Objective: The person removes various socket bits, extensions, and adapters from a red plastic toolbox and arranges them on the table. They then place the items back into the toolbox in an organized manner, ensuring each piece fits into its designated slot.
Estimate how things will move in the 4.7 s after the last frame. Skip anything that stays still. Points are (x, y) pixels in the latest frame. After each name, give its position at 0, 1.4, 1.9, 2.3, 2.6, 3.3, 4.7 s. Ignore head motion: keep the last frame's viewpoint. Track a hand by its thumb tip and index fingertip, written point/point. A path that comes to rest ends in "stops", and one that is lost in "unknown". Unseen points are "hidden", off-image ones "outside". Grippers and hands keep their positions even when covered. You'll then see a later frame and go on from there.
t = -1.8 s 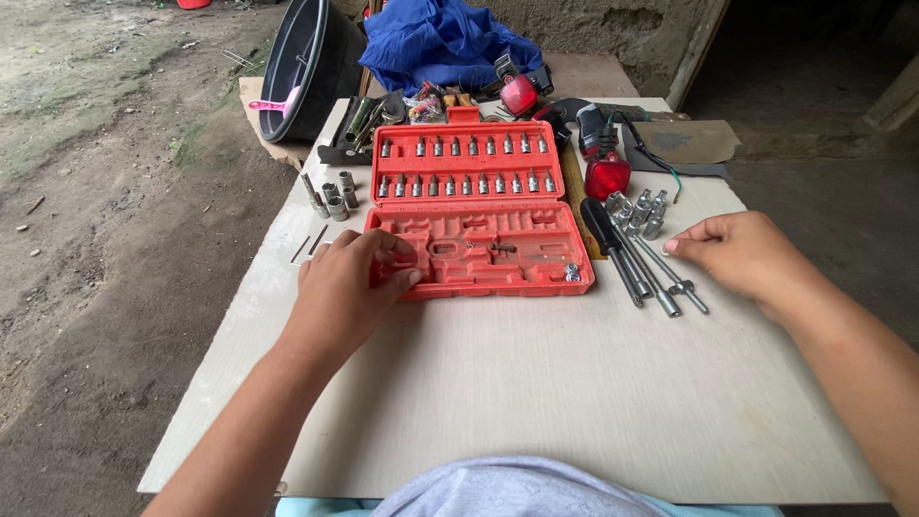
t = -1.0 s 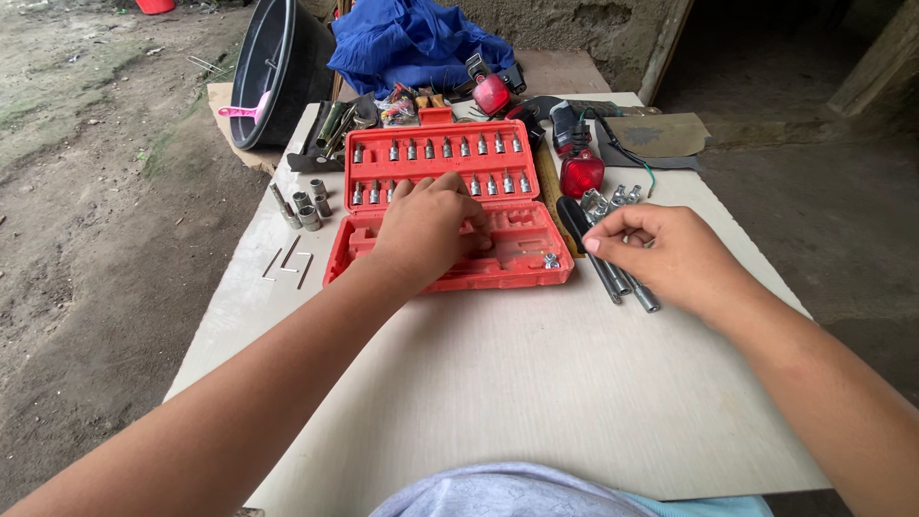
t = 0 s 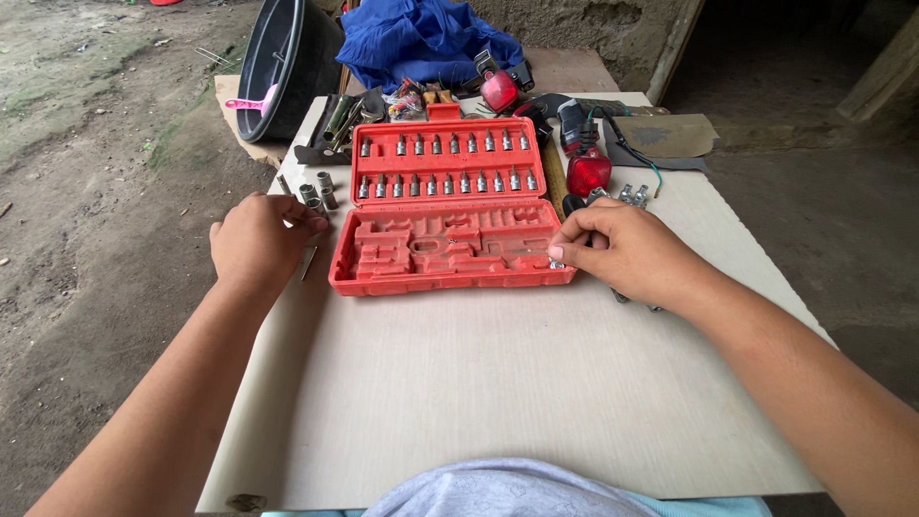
small chrome socket: (556, 261) (647, 240) stops
small chrome socket: (557, 267) (557, 267) (558, 276) (556, 277) (620, 193) hidden hidden
left hand: (323, 223)/(309, 225) (379, 254)/(373, 244) (377, 257)/(372, 249) (376, 258)/(371, 250) (376, 258)/(369, 250) (376, 259)/(369, 253) (441, 237)/(406, 244)
right hand: (552, 253)/(559, 253) (645, 237)/(646, 234) (555, 273)/(558, 265) (547, 273)/(564, 271) (620, 190)/(619, 191) (631, 251)/(634, 246) (569, 290)/(560, 281)

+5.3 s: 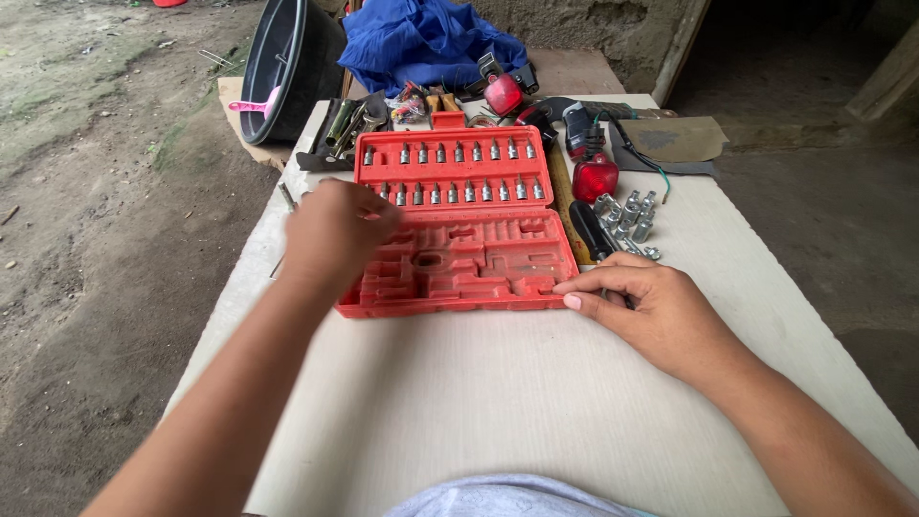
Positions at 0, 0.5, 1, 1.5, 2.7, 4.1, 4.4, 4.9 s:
red plastic toolbox: (457, 217) (457, 217) (457, 217) (454, 217) (462, 217) (469, 285) (465, 283) (446, 282)
left hand: (397, 217)/(383, 215) (285, 245)/(272, 251) (279, 227)/(271, 229) (389, 284)/(360, 267) (362, 277)/(345, 277) (342, 178)/(356, 178) (400, 154)/(411, 149) (469, 140)/(468, 129)
right hand: (563, 304)/(561, 295) (562, 303)/(561, 295) (563, 297)/(561, 290) (577, 262)/(570, 253) (561, 241)/(563, 240) (586, 223)/(590, 247) (615, 264)/(608, 289) (554, 332)/(547, 365)

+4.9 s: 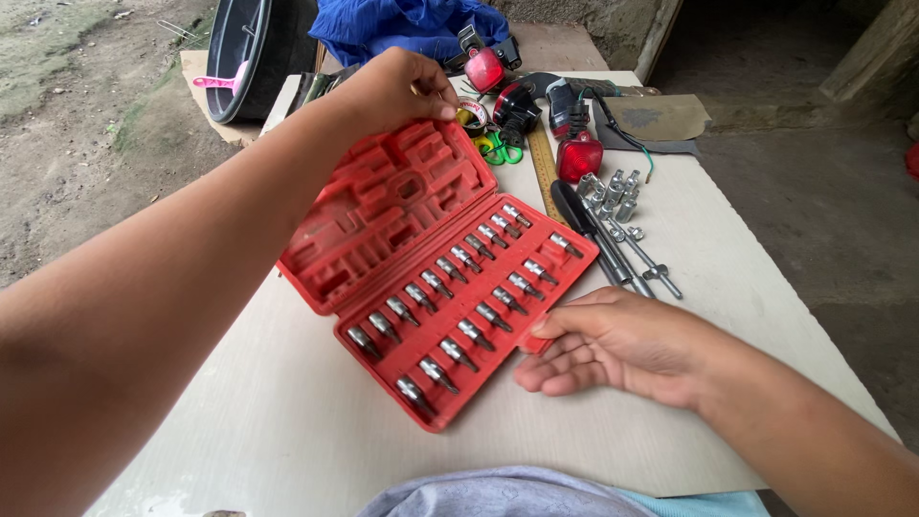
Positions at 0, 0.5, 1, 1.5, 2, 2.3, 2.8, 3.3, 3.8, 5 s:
red plastic toolbox: (428, 264) (430, 238) (427, 210) (449, 206) (430, 213) (433, 206) (441, 216) stops
chrome bit socket: (435, 281) (435, 281) (435, 281) (435, 281) (435, 281) (435, 281) (435, 281) (433, 239) hidden (442, 198)
left hand: (449, 116)/(448, 104) (434, 126)/(423, 105) (467, 109)/(465, 98) (430, 114)/(423, 89) (404, 277)/(353, 211) (401, 257)/(361, 206) (375, 230)/(360, 208) (366, 224)/(360, 214) (349, 236)/(357, 222) (449, 211)/(436, 200)
right hand: (538, 312)/(531, 345) (505, 315)/(483, 336) (491, 169)/(492, 201) (466, 127)/(466, 147) (450, 167)/(450, 172) (443, 160)/(444, 167) (435, 244)/(443, 216) (438, 236)/(464, 228) (435, 238)/(469, 218) (446, 181)/(468, 188)

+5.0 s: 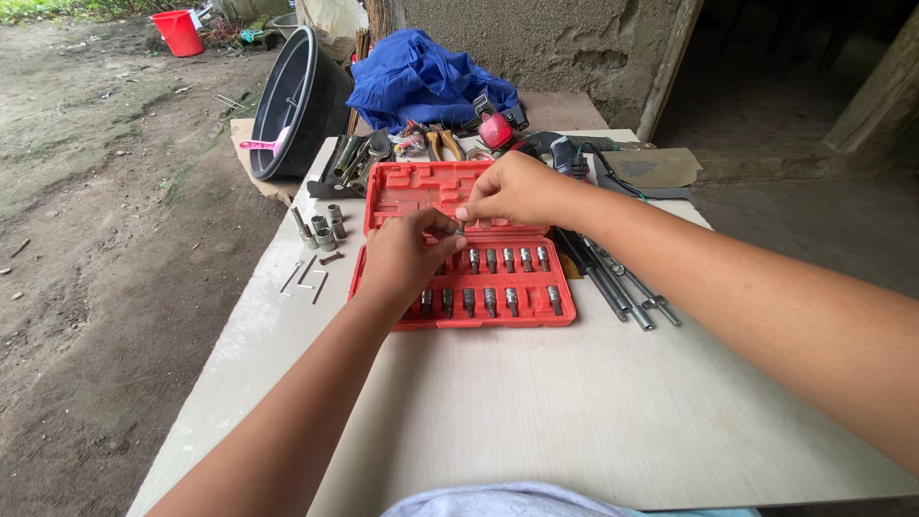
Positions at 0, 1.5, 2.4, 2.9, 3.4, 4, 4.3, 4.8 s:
chrome bit socket: (458, 228) (292, 295) stops
chrome bit socket: (474, 260) hidden (410, 247) (271, 261) (283, 274) stops
chrome bit socket: (491, 260) (491, 260) (491, 260) (491, 260) (491, 260) (480, 267) (477, 257) (406, 221)
left hand: (463, 243)/(452, 234) (304, 302)/(282, 291) (403, 249)/(393, 242) (265, 255)/(263, 249) (278, 272)/(272, 264) (305, 250)/(318, 228) (425, 312)/(439, 295) (427, 315)/(442, 306)
right hand: (461, 218)/(480, 224) (445, 274)/(434, 270) (409, 237)/(400, 231) (454, 231)/(445, 231) (477, 259)/(464, 254) (488, 279)/(475, 275) (481, 248)/(477, 244) (416, 201)/(414, 204)

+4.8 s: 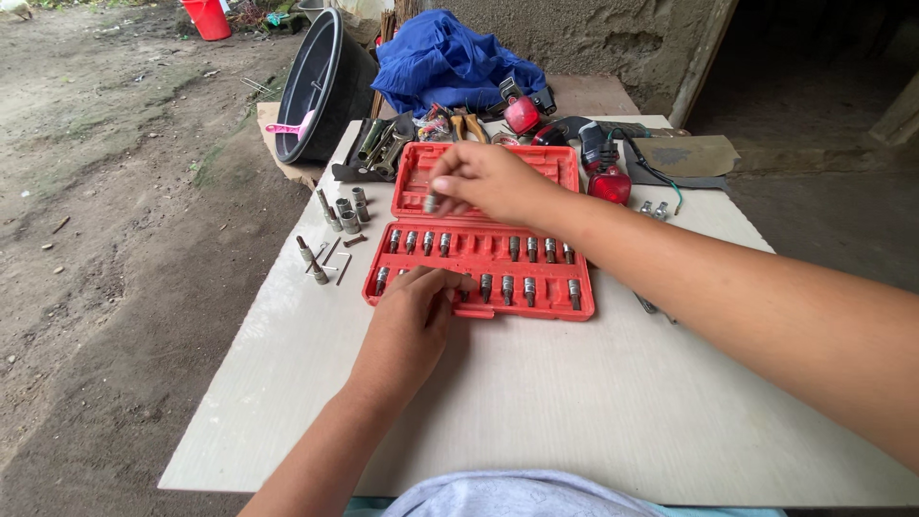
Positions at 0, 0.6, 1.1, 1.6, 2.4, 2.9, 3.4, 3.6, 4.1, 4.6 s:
chrome bit socket: (432, 200) (357, 244) stops
chrome bit socket: (507, 289) (507, 289) (507, 289) (507, 289) (510, 286) (505, 282) (534, 228) (595, 202) (678, 201) (664, 225)
chrome bit socket: (485, 287) (485, 287) (485, 287) (485, 287) (485, 287) (485, 287) (487, 286) (490, 282) (496, 272) (491, 257)
left hand: (449, 295)/(464, 287) (446, 299)/(463, 291) (448, 296)/(462, 290) (458, 299)/(462, 291) (459, 301)/(464, 296) (464, 301)/(477, 282) (475, 296)/(490, 294) (478, 290)/(495, 290) (490, 260)/(492, 257) (494, 246)/(481, 240)
right hand: (442, 182)/(440, 185) (362, 233)/(362, 227) (397, 212)/(394, 207) (525, 291)/(507, 280) (520, 291)/(505, 283) (515, 282)/(500, 277) (551, 217)/(540, 213) (611, 186)/(600, 179) (694, 186)/(690, 181) (670, 223)/(668, 221)

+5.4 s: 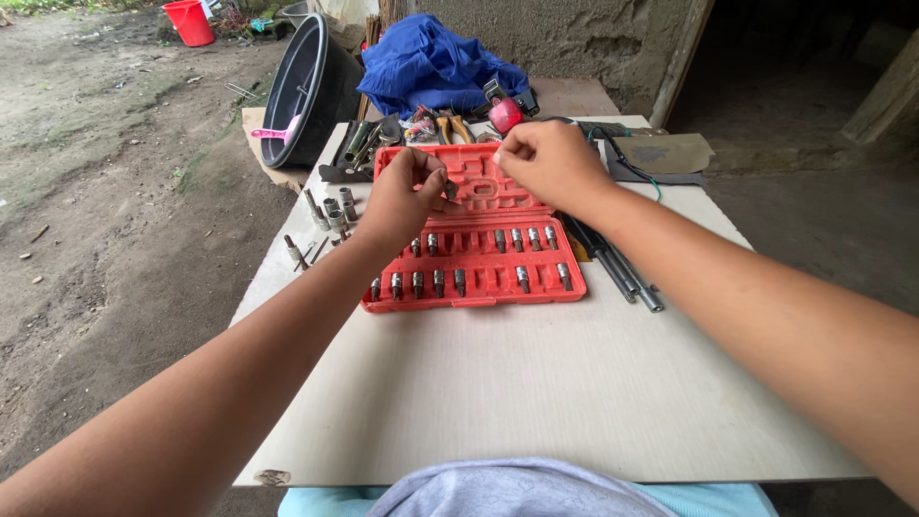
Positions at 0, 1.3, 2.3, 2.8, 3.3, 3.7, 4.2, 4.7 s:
chrome bit socket: (448, 188) (325, 183) (331, 193) hidden hidden hidden hidden hidden
chrome bit socket: (459, 281) (459, 281) (457, 280) (454, 243) (465, 204) (476, 208) (580, 128) (617, 193)
chrome bit socket: (432, 243) (432, 243) (432, 243) (432, 243) (431, 244) (430, 239) (420, 220) (416, 204)
left hand: (445, 170)/(439, 173) (319, 177)/(318, 167) (342, 159)/(349, 146) (414, 229)/(427, 219) (414, 251)/(435, 250) (418, 247)/(434, 243) (416, 213)/(416, 213) (414, 194)/(413, 194)
right hand: (497, 159)/(504, 160) (482, 240)/(485, 238) (465, 298)/(454, 294) (457, 227)/(456, 230) (467, 187)/(470, 189) (479, 193)/(482, 194) (591, 108)/(590, 107) (625, 181)/(624, 181)

